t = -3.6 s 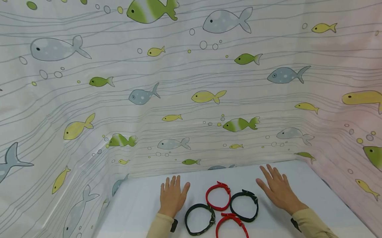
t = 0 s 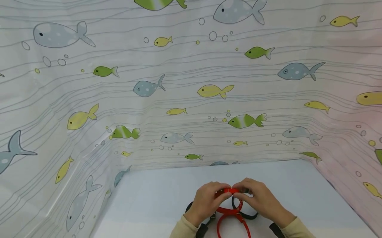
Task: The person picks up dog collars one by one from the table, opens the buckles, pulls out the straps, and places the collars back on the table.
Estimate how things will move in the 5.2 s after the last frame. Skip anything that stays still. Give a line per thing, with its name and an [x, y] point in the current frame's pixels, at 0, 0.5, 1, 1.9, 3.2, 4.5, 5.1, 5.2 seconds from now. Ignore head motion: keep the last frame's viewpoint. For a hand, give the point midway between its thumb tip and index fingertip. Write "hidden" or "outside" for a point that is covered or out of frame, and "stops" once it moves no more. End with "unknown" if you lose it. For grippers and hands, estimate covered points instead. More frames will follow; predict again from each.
red dog collar: [229, 200] [231, 201] [233, 202] [230, 195] [236, 189] [237, 199] [239, 201] [240, 202]

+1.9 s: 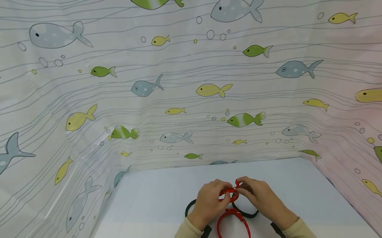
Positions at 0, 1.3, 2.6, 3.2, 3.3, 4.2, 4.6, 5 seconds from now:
red dog collar: [230, 194] [235, 187] [236, 197] [238, 199] [239, 200] [240, 203] stops
right hand: [233, 189] [232, 187] [233, 192] [234, 192] stops

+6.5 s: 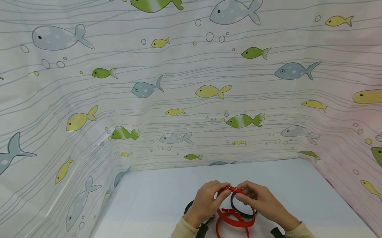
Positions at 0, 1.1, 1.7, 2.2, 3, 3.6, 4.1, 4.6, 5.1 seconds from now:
red dog collar: [236, 207] [225, 201] [219, 176] stops
black dog collar: [244, 204] [244, 204] [244, 204] [244, 204] [244, 204] [244, 204] [244, 202] [245, 200] [241, 195]
left hand: [228, 190] [208, 176] [193, 165] [190, 165] [179, 172] [177, 170] [181, 170] [191, 173] [208, 176]
right hand: [234, 193] [237, 181] [239, 162] [242, 164] [255, 173] [251, 175] [248, 193] [248, 191] [241, 183]

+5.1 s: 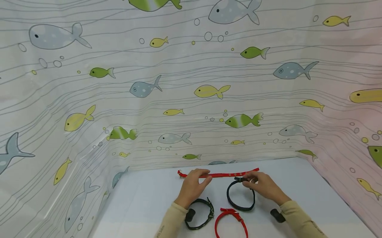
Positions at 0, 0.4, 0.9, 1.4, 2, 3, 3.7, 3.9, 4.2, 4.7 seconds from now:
black dog collar: [241, 194] [236, 188] [228, 193] [224, 192] [223, 194] [223, 194] [223, 190] stops
left hand: [207, 175] [217, 177] [228, 186] [224, 186] [223, 187] [222, 187] [222, 184] [226, 186] stops
right hand: [240, 182] [234, 180] [226, 187] [224, 186] [226, 187] [225, 187] [228, 184] stops

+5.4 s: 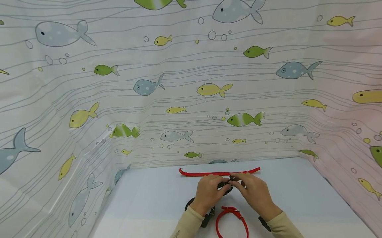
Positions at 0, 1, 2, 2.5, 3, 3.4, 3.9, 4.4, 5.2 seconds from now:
black dog collar: [224, 186] [226, 185] [226, 187] [226, 186] [226, 187] [227, 189] [239, 195] [234, 189] [235, 191]
left hand: [227, 184] [228, 184] [228, 184] [228, 184] [227, 186] [226, 183] [233, 189] [225, 182] [223, 183]

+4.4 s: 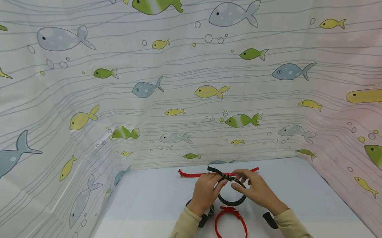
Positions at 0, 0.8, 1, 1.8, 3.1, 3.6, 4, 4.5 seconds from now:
black dog collar: [232, 189] [232, 191] [232, 191] [232, 194] [231, 195] stops

